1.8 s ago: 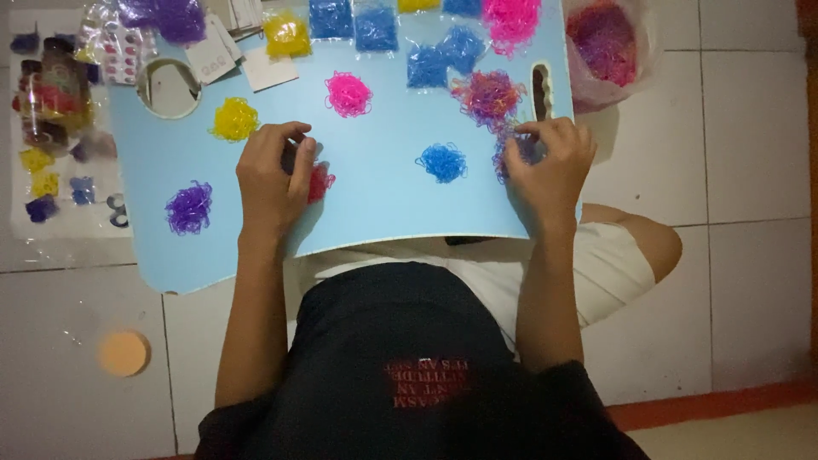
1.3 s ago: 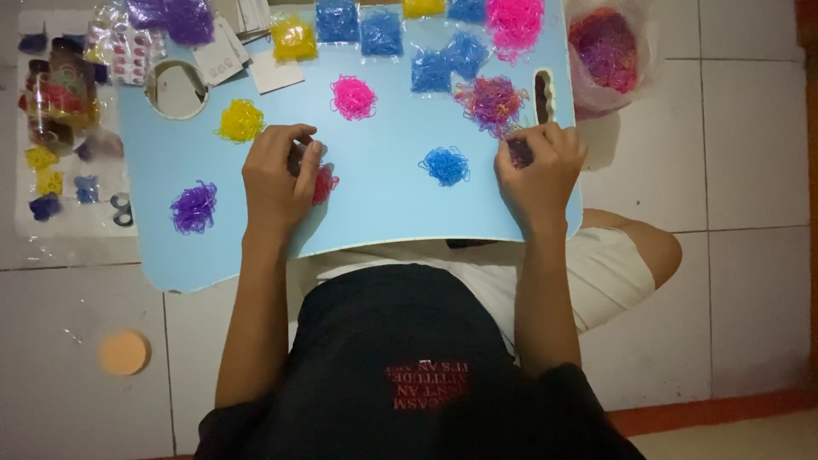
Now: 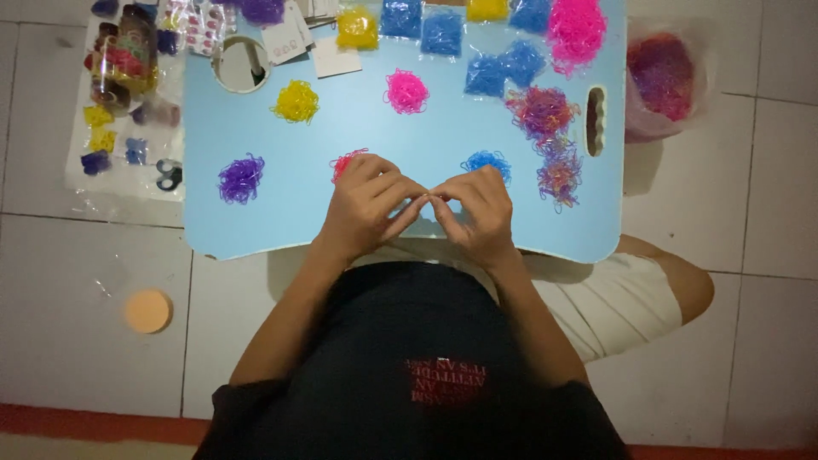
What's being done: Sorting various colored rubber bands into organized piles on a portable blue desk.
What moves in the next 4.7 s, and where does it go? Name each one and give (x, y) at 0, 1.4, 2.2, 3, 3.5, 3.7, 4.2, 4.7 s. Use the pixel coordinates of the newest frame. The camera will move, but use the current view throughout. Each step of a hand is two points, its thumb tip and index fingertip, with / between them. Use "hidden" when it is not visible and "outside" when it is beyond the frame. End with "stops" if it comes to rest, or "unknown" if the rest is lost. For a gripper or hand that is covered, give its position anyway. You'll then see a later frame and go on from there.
left hand: (423, 195)/(423, 197) (383, 122)/(374, 117) stops
right hand: (430, 192)/(426, 192) (596, 147)/(595, 142) (559, 188)/(568, 180) (577, 171)/(580, 167) (565, 173)/(577, 168) (566, 174)/(571, 168) (585, 175)/(583, 171) (588, 171)/(586, 162)

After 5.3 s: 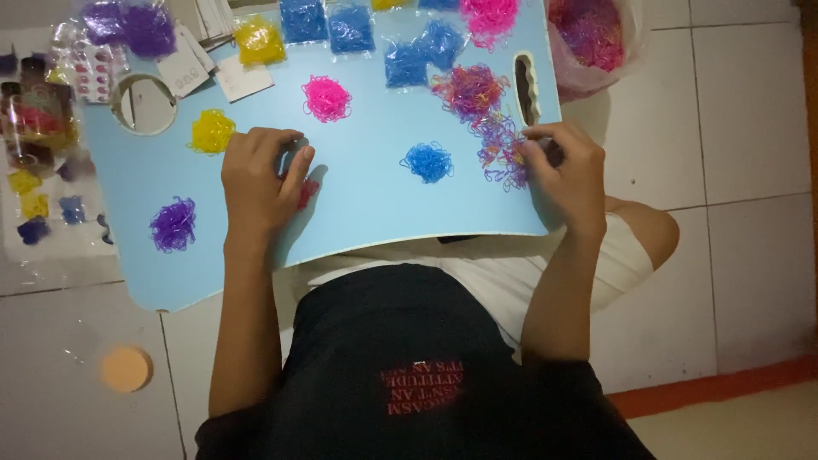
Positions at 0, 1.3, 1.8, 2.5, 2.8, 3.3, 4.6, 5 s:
left hand: (306, 141)/(299, 136) (308, 151)/(300, 141) (309, 149)/(299, 139) (308, 150)/(299, 140) (309, 150)/(298, 140) (310, 151)/(300, 141) (328, 89)/(326, 81) (335, 162)/(327, 145)
right hand: (528, 138)/(524, 131) (504, 81)/(503, 71) (467, 104)/(472, 90) (442, 102)/(454, 81) (452, 90)/(456, 84) (470, 80)/(471, 78) (469, 98)/(459, 93) (449, 119)/(451, 110)

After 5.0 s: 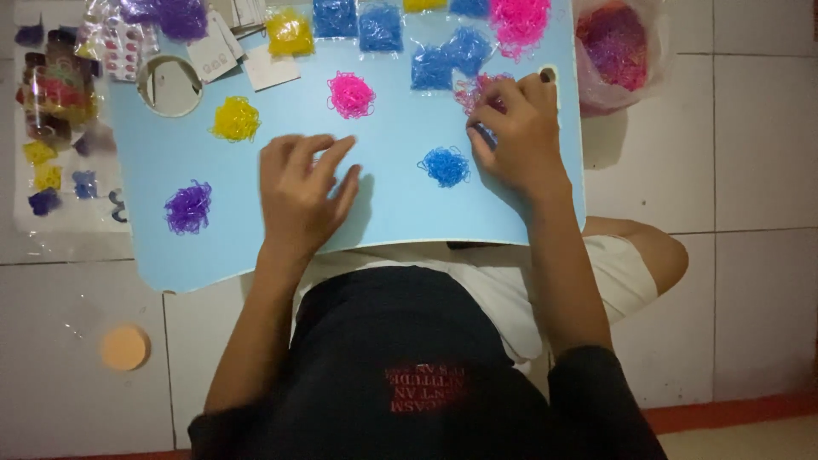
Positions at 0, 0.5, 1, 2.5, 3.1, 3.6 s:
small blue rubber band: (469, 125) (442, 139) hidden hidden hidden hidden
left hand: (355, 159)/(349, 141) (292, 172)/(276, 154) (293, 172)/(278, 152) (343, 178)/(330, 160) stops
right hand: (470, 125)/(473, 116) (453, 137)/(443, 138) (412, 166)/(423, 137) (488, 130)/(503, 128) (505, 125)/(505, 128) (510, 130)/(508, 121)

